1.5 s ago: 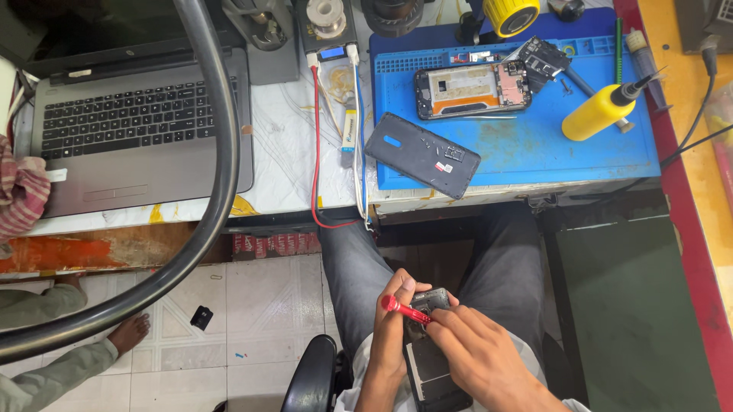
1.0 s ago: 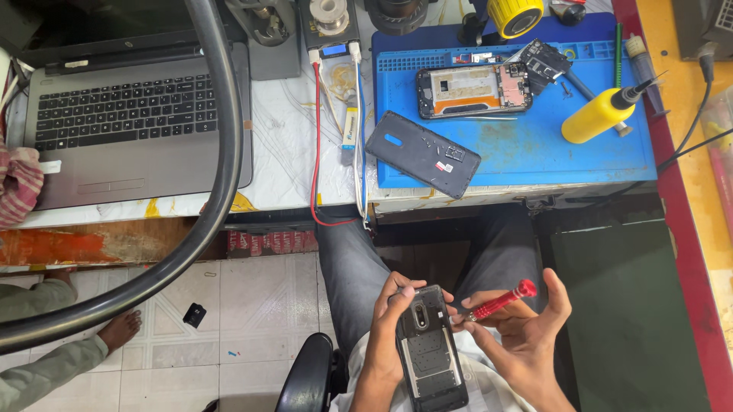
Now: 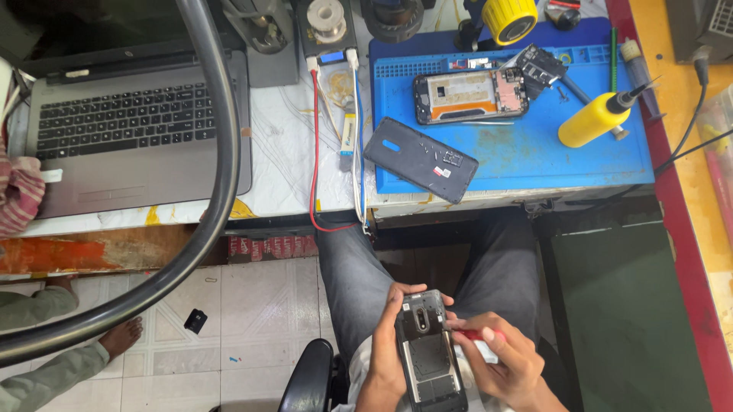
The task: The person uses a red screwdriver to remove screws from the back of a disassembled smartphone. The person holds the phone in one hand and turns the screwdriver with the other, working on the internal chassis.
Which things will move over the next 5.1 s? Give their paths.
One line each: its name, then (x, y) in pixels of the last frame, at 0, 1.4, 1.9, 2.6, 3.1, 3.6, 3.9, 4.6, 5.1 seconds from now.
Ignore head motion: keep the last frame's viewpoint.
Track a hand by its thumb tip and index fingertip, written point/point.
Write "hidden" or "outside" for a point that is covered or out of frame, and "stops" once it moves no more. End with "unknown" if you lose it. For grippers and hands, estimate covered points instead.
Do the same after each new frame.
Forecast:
black smartphone without back cover: (431, 355) (378, 273) (364, 272) (348, 275) (337, 272) (307, 260) stops
red screwdriver: (472, 334) (434, 247) (423, 241) (407, 248) (418, 258) (420, 292) (418, 291) (401, 299) (396, 295)
left hand: (394, 292)/(419, 290) (322, 205)/(372, 191) (310, 205)/(358, 193) (290, 211)/(340, 198) (274, 216)/(321, 198) (235, 217)/(279, 189) (233, 218)/(278, 189) (238, 218)/(283, 188) (239, 217)/(281, 187)
right hand: (457, 335)/(487, 323) (432, 253)/(432, 235) (422, 252)/(434, 236) (388, 245)/(424, 228) (408, 257)/(441, 251) (405, 297)/(435, 279) (402, 295)/(432, 277) (381, 299)/(404, 279) (379, 296)/(398, 281)

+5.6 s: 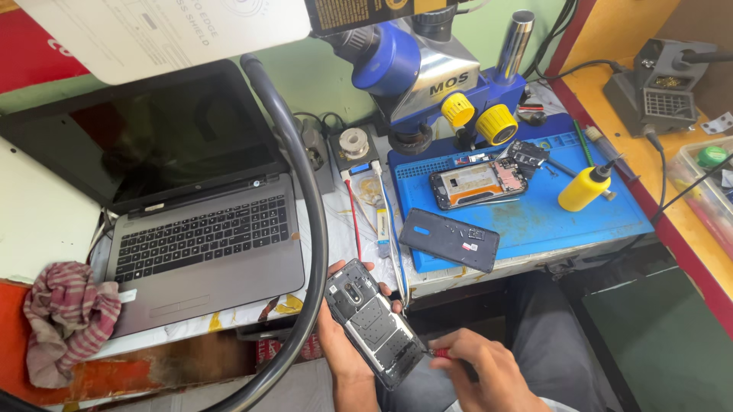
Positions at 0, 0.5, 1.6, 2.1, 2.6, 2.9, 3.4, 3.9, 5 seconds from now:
black smartphone without back cover: (373, 324) (374, 324) (378, 321) (394, 325) (404, 329) (403, 331) (401, 332) (401, 332) (409, 335)
red screwdriver: (444, 354) (441, 351) (496, 225) (504, 226) (443, 305) (443, 306) (442, 308) (443, 315) (434, 332)
left hand: (320, 291)/(344, 264) (321, 291)/(342, 265) (321, 290)/(347, 265) (331, 290)/(364, 266) (341, 290)/(381, 266) (340, 289)/(381, 266) (340, 291)/(379, 267) (342, 292)/(379, 268) (354, 294)/(390, 271)
right hand: (438, 362)/(458, 350) (446, 367)/(452, 359) (484, 228)/(506, 213) (492, 229)/(519, 214) (431, 311)/(455, 289) (433, 311)/(457, 290) (431, 314)/(457, 294) (428, 321)/(458, 300) (415, 334)/(445, 313)

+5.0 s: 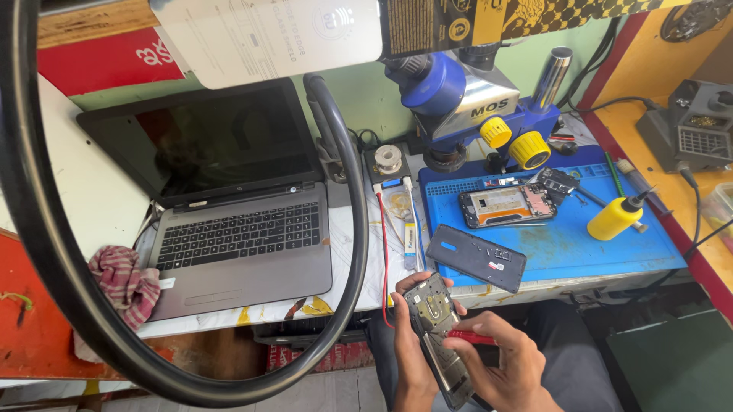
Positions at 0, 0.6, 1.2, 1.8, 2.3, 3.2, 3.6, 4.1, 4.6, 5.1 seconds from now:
black smartphone without back cover: (442, 340) (444, 341) (444, 340) (442, 335) (448, 336) (421, 330) (423, 329) (444, 334) stops
red screwdriver: (470, 336) (472, 336) (470, 329) (459, 326) (468, 335) (520, 255) (529, 254) (476, 298) (470, 300) (471, 301)
left hand: (389, 295)/(424, 277) (392, 295)/(427, 277) (393, 294)/(425, 277) (390, 292)/(422, 276) (396, 292)/(429, 274) (364, 293)/(395, 273) (365, 293)/(398, 273) (387, 290)/(424, 273) stops
right hand: (449, 339)/(481, 318) (454, 344)/(478, 324) (455, 339)/(480, 319) (455, 335)/(472, 319) (468, 331)/(484, 326) (507, 253)/(532, 248) (516, 252)/(546, 245) (465, 305)/(489, 285) (456, 308)/(483, 287) (457, 307)/(484, 288)

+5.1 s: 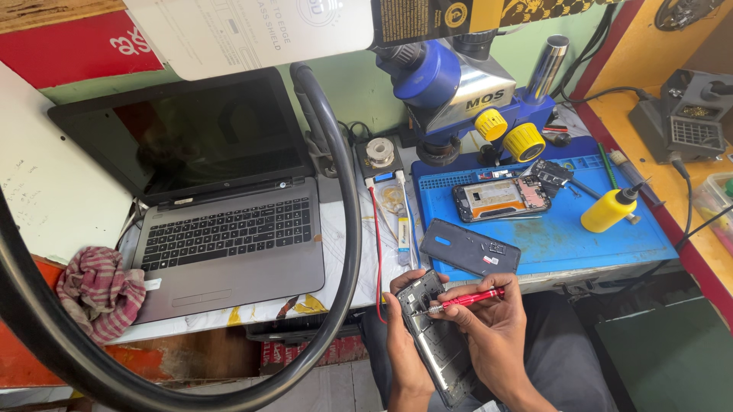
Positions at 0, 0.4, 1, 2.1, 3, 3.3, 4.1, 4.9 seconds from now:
black smartphone without back cover: (440, 338) (440, 338) (440, 338) (444, 340) (446, 341) (447, 341) (447, 342) (412, 327)
red screwdriver: (466, 300) (466, 300) (468, 299) (466, 318) (466, 312) (468, 326) (463, 318) (518, 239)
left hand: (381, 295)/(420, 275) (382, 295)/(420, 276) (383, 295)/(421, 276) (393, 297)/(426, 279) (395, 299)/(425, 280) (397, 297)/(428, 276) (397, 297)/(429, 280) (354, 290)/(387, 269)
right hand: (453, 306)/(480, 286) (452, 306)/(479, 286) (454, 305)/(481, 285) (451, 328)/(483, 308) (455, 323)/(478, 303) (446, 325)/(486, 306) (463, 322)/(488, 313) (503, 241)/(528, 229)

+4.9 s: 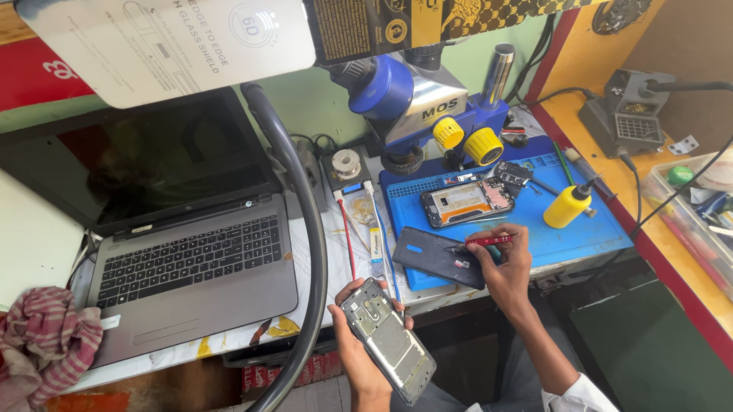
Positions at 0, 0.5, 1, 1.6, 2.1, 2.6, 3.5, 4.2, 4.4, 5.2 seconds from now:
black smartphone without back cover: (388, 341) (394, 341) (406, 352) (406, 353) (408, 354) (416, 355) hidden hidden hidden (402, 319)
red screwdriver: (487, 241) (489, 258) (463, 298) (461, 299) (464, 302) (446, 336) hidden hidden hidden (474, 272)
left hand: (327, 308)/(360, 284) (335, 307)/(371, 284) (336, 318)/(383, 293) (338, 322)/(385, 295) (342, 321)/(387, 296) (352, 319)/(396, 296) (329, 271)/(358, 256) unknown
right hand: (473, 244)/(495, 231) (480, 261)/(504, 248) (453, 304)/(479, 284) (452, 306)/(478, 288) (453, 310)/(482, 294) (440, 333)/(454, 341) (399, 307)/(411, 290) unknown

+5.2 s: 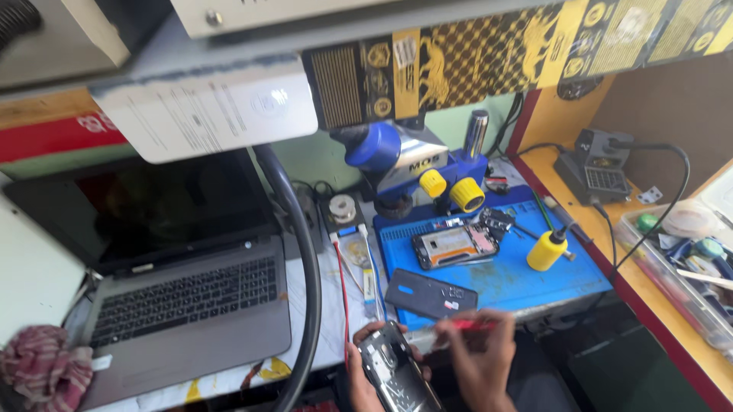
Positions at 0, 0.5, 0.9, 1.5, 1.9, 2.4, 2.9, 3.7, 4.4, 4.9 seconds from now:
black smartphone without back cover: (397, 375) (396, 400) (394, 394) (395, 400) (396, 403) (387, 394) stops
red screwdriver: (467, 325) (491, 294) (489, 291) (481, 293) (488, 292) (466, 410) outside outside (459, 411) outside
left hand: (343, 347)/(376, 325) (337, 362)/(372, 340) (336, 358)/(370, 337) (336, 363)/(371, 341) (337, 364)/(372, 342) (328, 363)/(358, 338) stops
right hand: (449, 322)/(475, 314) (475, 294)/(496, 284) (473, 290)/(494, 279) (471, 294)/(489, 281) (475, 293)/(495, 282) outside/(471, 388) outside/(463, 394) outside/(461, 395) outside/(465, 393) outside/(470, 399)

